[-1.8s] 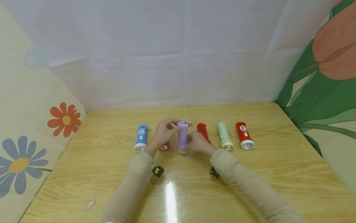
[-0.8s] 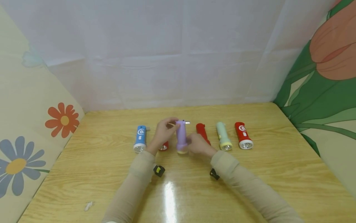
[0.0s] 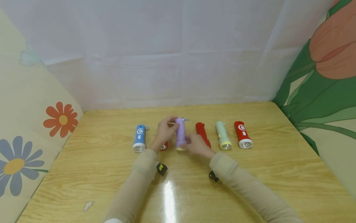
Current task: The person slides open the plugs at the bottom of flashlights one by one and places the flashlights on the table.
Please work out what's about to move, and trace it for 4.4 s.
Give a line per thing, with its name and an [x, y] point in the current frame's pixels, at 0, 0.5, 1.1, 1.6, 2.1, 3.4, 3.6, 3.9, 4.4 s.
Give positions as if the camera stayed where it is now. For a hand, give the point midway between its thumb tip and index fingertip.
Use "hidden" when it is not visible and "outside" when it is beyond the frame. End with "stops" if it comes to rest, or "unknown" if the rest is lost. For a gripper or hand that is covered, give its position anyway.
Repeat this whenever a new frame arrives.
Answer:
right hand: [182, 144] [183, 142] [183, 142] [183, 142] [182, 143] [185, 142] [186, 139] [190, 139] [197, 140]

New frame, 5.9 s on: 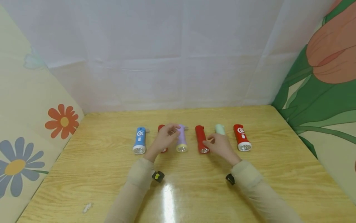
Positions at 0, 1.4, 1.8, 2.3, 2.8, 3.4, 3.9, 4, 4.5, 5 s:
left hand: [181, 131] [197, 124] [197, 125] [198, 127] [199, 126] [200, 124] [201, 122] [201, 122] [202, 121] [204, 121]

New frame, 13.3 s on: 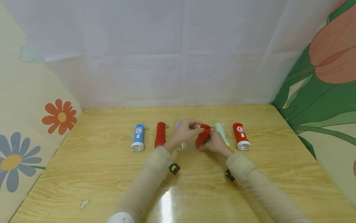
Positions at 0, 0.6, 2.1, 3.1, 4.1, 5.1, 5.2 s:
left hand: [206, 128] [205, 128] [200, 122] [202, 122] [201, 121] [200, 126] [200, 127]

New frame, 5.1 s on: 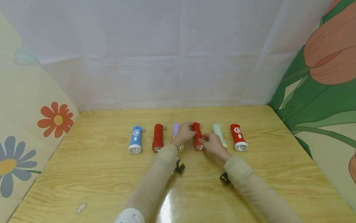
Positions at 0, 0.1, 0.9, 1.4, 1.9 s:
left hand: [197, 128] [197, 128] [197, 126] [201, 125] [205, 123]
right hand: [202, 138] [202, 138] [205, 137] [213, 137] [226, 140]

